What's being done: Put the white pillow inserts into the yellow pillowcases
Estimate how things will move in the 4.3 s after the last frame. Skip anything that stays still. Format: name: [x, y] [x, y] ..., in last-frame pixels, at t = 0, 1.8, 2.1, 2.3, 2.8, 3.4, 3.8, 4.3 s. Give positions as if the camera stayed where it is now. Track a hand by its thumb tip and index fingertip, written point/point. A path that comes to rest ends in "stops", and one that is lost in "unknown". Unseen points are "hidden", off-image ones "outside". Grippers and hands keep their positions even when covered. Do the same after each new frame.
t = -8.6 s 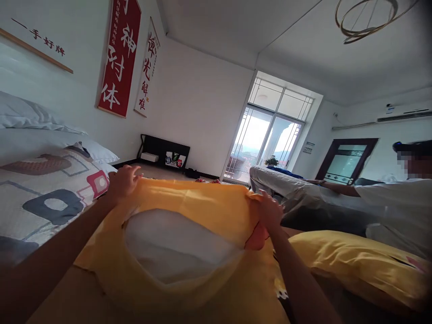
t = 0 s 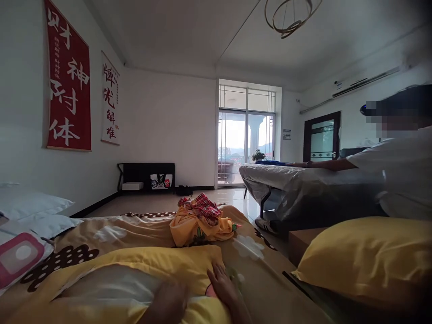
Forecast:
yellow pillowcase: [149, 274] [145, 262] [139, 262] [132, 263] [124, 269] [123, 269] [122, 269] [120, 270]
white pillow insert: [115, 286] hidden hidden hidden [117, 311] [117, 315] [120, 316] [122, 316]
right hand: [209, 270]/[208, 265] [209, 263]/[205, 251] [214, 260]/[206, 260] [210, 262]/[207, 259] [211, 261]/[206, 248] [215, 261]/[208, 256] [215, 263]/[208, 256] [218, 264]/[208, 258]

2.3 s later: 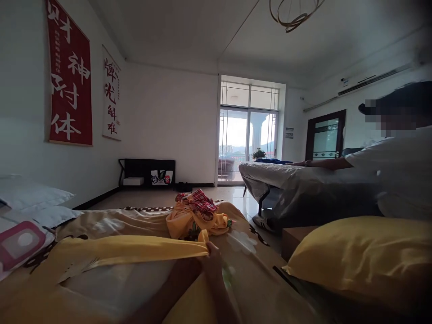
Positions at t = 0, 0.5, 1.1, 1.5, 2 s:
yellow pillowcase: [125, 253] [116, 258] [116, 258] [114, 258] [112, 259]
right hand: [201, 255]/[198, 252] [201, 254]/[197, 241] [205, 255]/[198, 250] stops

